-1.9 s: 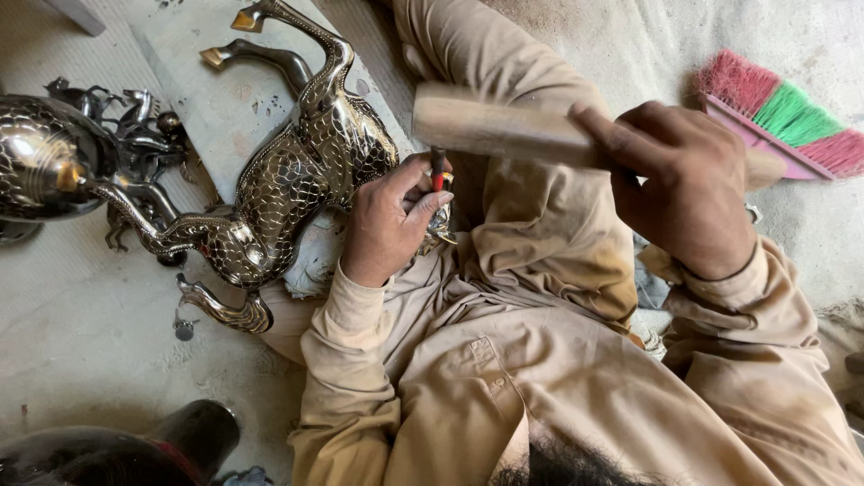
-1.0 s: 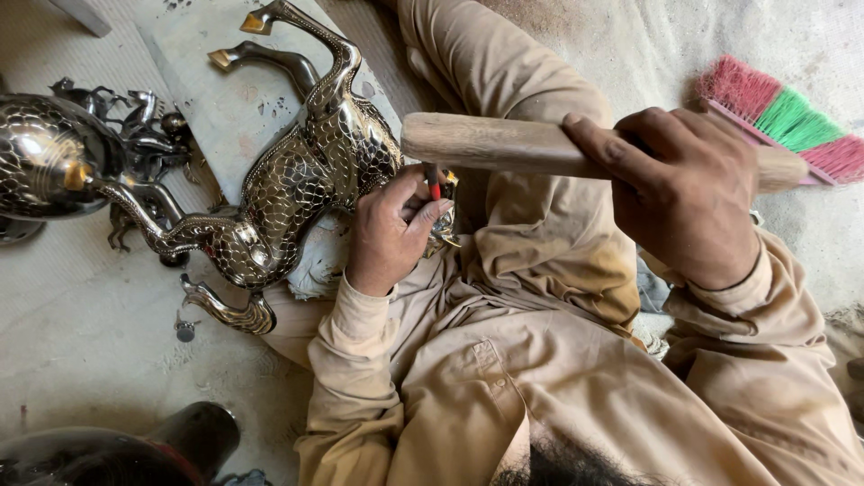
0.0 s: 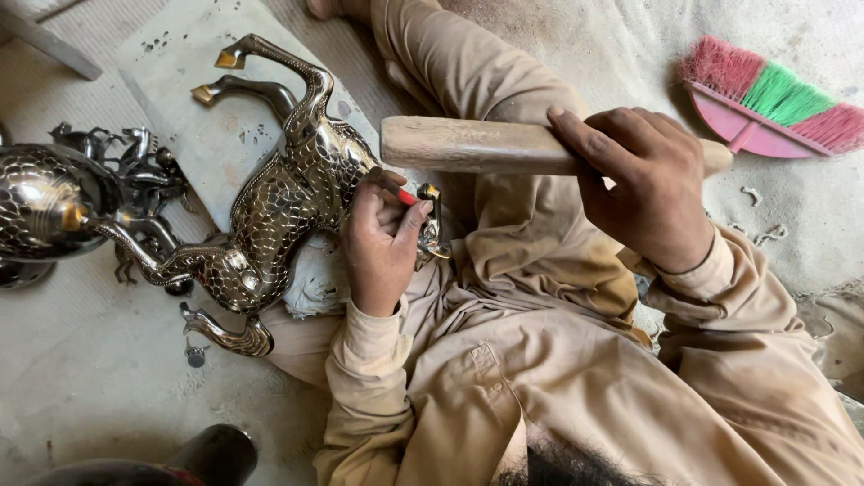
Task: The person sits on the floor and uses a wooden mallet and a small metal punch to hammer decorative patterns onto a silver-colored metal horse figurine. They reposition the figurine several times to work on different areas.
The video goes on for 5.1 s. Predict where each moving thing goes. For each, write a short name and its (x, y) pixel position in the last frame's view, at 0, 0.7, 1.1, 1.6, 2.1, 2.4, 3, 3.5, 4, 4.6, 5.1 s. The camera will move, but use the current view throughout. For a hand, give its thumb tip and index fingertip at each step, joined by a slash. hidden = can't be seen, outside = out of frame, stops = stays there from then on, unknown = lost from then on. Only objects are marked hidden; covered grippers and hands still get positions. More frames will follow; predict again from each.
wooden mallet stick: (551, 149) (560, 136) (544, 131) (564, 139) (557, 131) (542, 134) (548, 137) (552, 142) (573, 148) (564, 126) (554, 137)
small metal punch with red band: (404, 196) (406, 198) (408, 200) (410, 203) (405, 201) (412, 205) (412, 204) (413, 203) (413, 203) (420, 205) (421, 207)
left hand: (426, 204)/(401, 183) (429, 206)/(406, 195) (429, 207)/(412, 187) (427, 209)/(412, 188) (425, 209)/(410, 186) (429, 212)/(414, 196) (428, 213)/(415, 180) (431, 214)/(416, 191) (434, 214)/(417, 194) (438, 217)/(426, 192) (437, 220)/(428, 178)
right hand: (574, 145)/(549, 111) (565, 140)/(499, 109) (562, 131)/(505, 97) (578, 144)/(516, 122) (572, 133)/(519, 99) (569, 133)/(527, 104) (571, 146)/(539, 110) (568, 141)/(532, 113) (582, 151)/(532, 126) (587, 131)/(565, 91) (585, 145)/(566, 109)

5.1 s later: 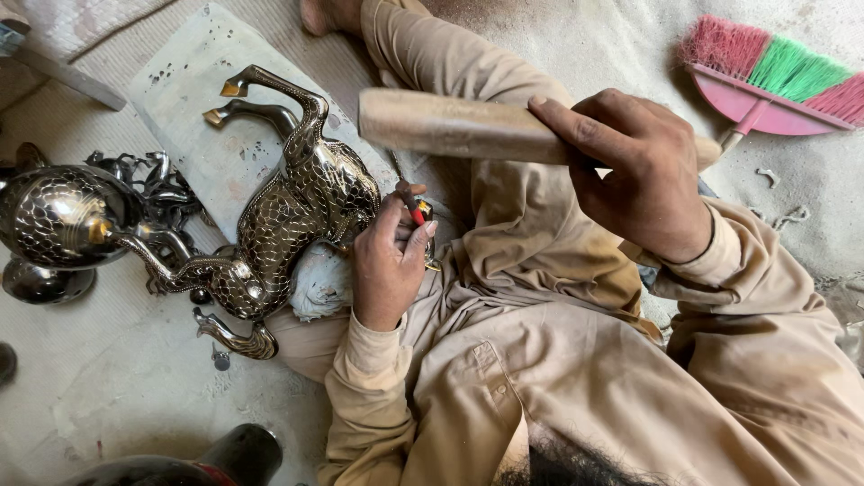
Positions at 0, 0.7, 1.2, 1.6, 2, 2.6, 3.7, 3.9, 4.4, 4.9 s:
wooden mallet stick: (533, 136) (547, 129) (552, 160) (571, 169) (559, 166) (570, 190) (583, 214) (567, 212) (571, 219) (571, 229)
small metal punch with red band: (416, 213) (425, 214) (431, 213) (432, 209) (436, 212) (441, 219) (457, 227) (453, 226) (453, 232) (454, 237)
left hand: (433, 225)/(420, 185) (438, 226)/(429, 192) (440, 225)/(431, 187) (444, 221)/(433, 194) (442, 225)/(440, 183) (447, 229)/(446, 189) (457, 239)/(465, 207) (451, 237)/(460, 199) (454, 241)/(459, 218) (445, 242)/(467, 221)
right hand: (569, 142)/(540, 108) (596, 167)/(583, 111) (592, 187)/(575, 137) (594, 180)/(572, 144) (593, 200)/(580, 144) (599, 202)/(583, 168) (603, 226)/(608, 189) (600, 225)/(594, 191) (596, 215)/(586, 191) (597, 226)/(584, 201)

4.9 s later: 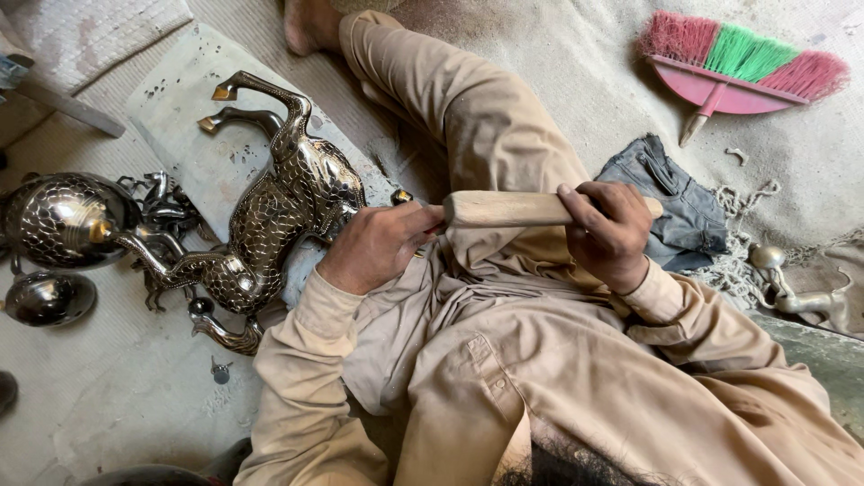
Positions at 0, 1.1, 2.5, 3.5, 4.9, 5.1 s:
wooden mallet stick: (547, 209) (534, 177) (549, 185) (569, 192) (522, 141) (518, 150)
small metal punch with red band: (435, 225) (416, 193) (447, 202) (453, 202) (408, 200) (410, 201)
left hand: (426, 231)/(446, 208) (431, 209)/(419, 165) (442, 222)/(457, 182) (442, 228)/(458, 189) (422, 212)/(407, 168) (424, 211)/(412, 172)
right hand: (575, 206)/(556, 179) (540, 232)/(530, 190) (567, 206)/(558, 156) (573, 224)/(573, 169) (543, 183)/(541, 117) (564, 166)/(531, 126)

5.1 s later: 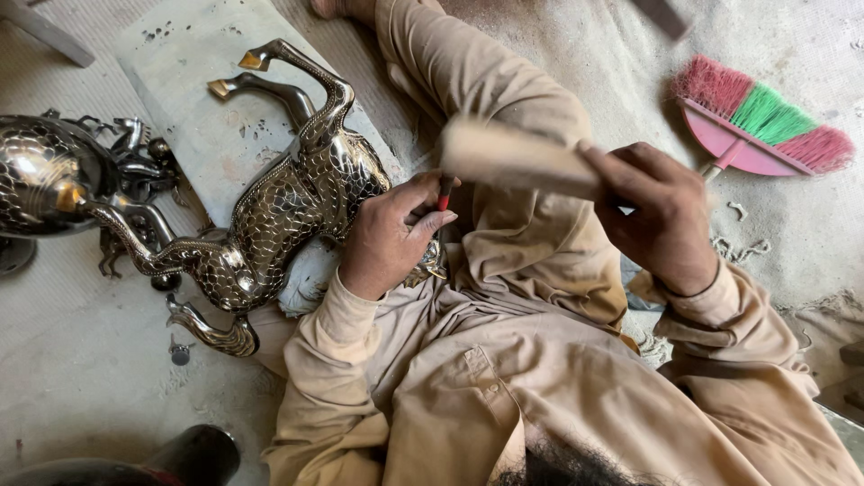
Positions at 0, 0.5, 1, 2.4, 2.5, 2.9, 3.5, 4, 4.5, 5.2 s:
wooden mallet stick: (560, 169) (591, 160) (598, 139) (581, 161) (578, 160) (591, 158) (588, 153) (569, 178) (576, 183) (587, 181)
small metal punch with red band: (443, 201) (445, 198) (451, 194) (454, 195) (454, 196) (456, 196) (459, 197) (461, 201) (459, 206) (455, 208)
left hand: (453, 213)/(452, 171) (451, 214)/(457, 165) (457, 217)/(458, 160) (458, 219)/(456, 171) (457, 219)/(457, 171) (456, 218)/(459, 170) (455, 220)/(459, 174) (456, 221)/(462, 177) stops
right hand: (600, 192)/(583, 149) (611, 166)/(590, 132) (626, 174)/(631, 114) (613, 182)/(596, 135) (609, 200)/(595, 142) (605, 189)/(605, 134) (600, 196)/(603, 138) (604, 199)/(587, 157) (599, 210)/(595, 159) (600, 208)/(612, 159)

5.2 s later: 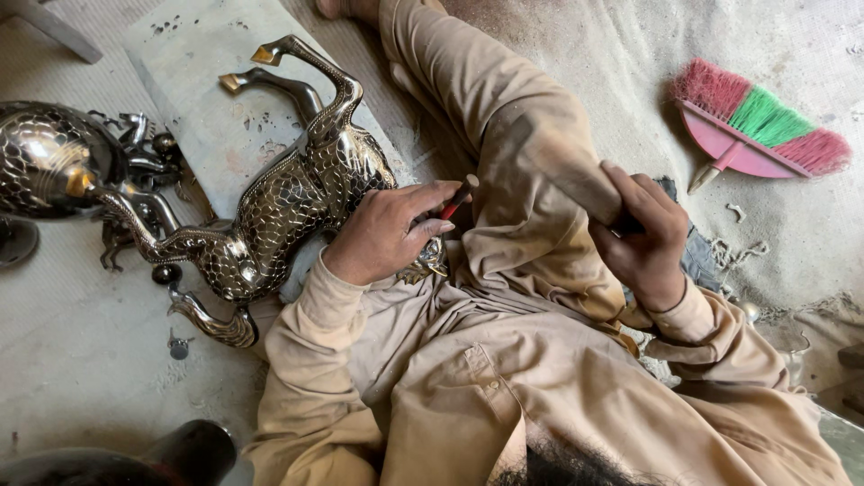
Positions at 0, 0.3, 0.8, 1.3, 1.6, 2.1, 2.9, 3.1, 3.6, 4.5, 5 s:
wooden mallet stick: (583, 182) (562, 193) (575, 197) (581, 227) (623, 234) (576, 226) (583, 225) (607, 227) (581, 223) (609, 227) (592, 231)
small metal punch with red band: (452, 208) (450, 208) (458, 206) (470, 213) (478, 217) (476, 216) (478, 215) (479, 217) stops
left hand: (447, 225)/(459, 181) (448, 225)/(451, 185) (461, 225)/(471, 185) (462, 223)/(493, 197) (467, 229)/(501, 204) (464, 230)/(495, 205) (468, 232)/(501, 210) (465, 233)/(499, 208) (469, 237)/(497, 212) (467, 243)/(498, 214) (467, 245)/(497, 215)
right hand: (596, 209)/(608, 160) (596, 210)/(585, 172) (577, 254)/(579, 224) (597, 235)/(603, 195) (601, 230)/(635, 193) (588, 231)/(599, 192) (587, 240)/(597, 205) (588, 247)/(621, 206) (591, 247)/(601, 204) (601, 253)/(625, 206) (598, 247)/(604, 216)

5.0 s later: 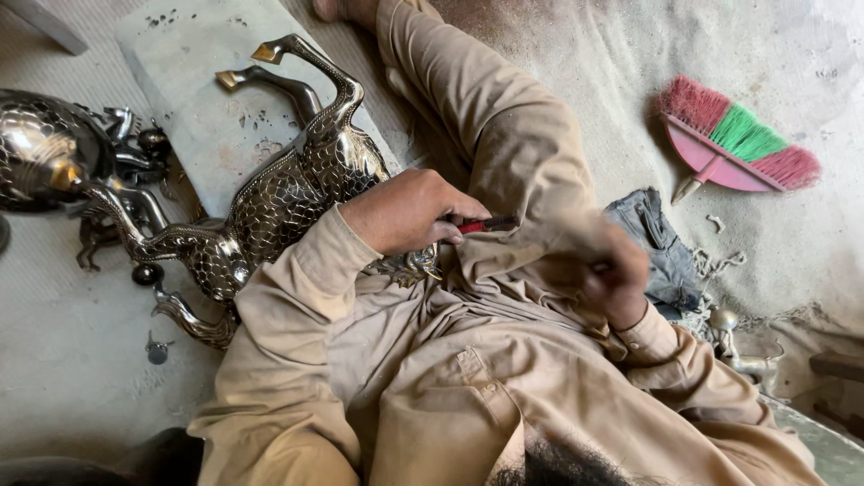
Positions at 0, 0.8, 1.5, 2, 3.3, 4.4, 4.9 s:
wooden mallet stick: (583, 236) (579, 218) (615, 212) (570, 210) hidden hidden hidden
small metal punch with red band: (475, 227) (467, 223) (463, 220) (458, 218) (138, 296) (126, 272) (185, 259)
large engraved metal horse figurine: (274, 200) (274, 200) (274, 200) (274, 200) (274, 200) (255, 230) (326, 197)
left hand: (463, 249)/(493, 220) (458, 244)/(484, 208) (452, 238)/(473, 207) (452, 237)/(468, 209) (153, 297)/(165, 293) (124, 272)/(149, 264) (199, 270)/(225, 247)
right hand: (588, 252)/(596, 221) (583, 248)/(592, 197) (584, 225)/(602, 194) (580, 227)/(578, 185) (579, 181)/(600, 152) (391, 272)/(387, 254) (563, 349)/(570, 268)

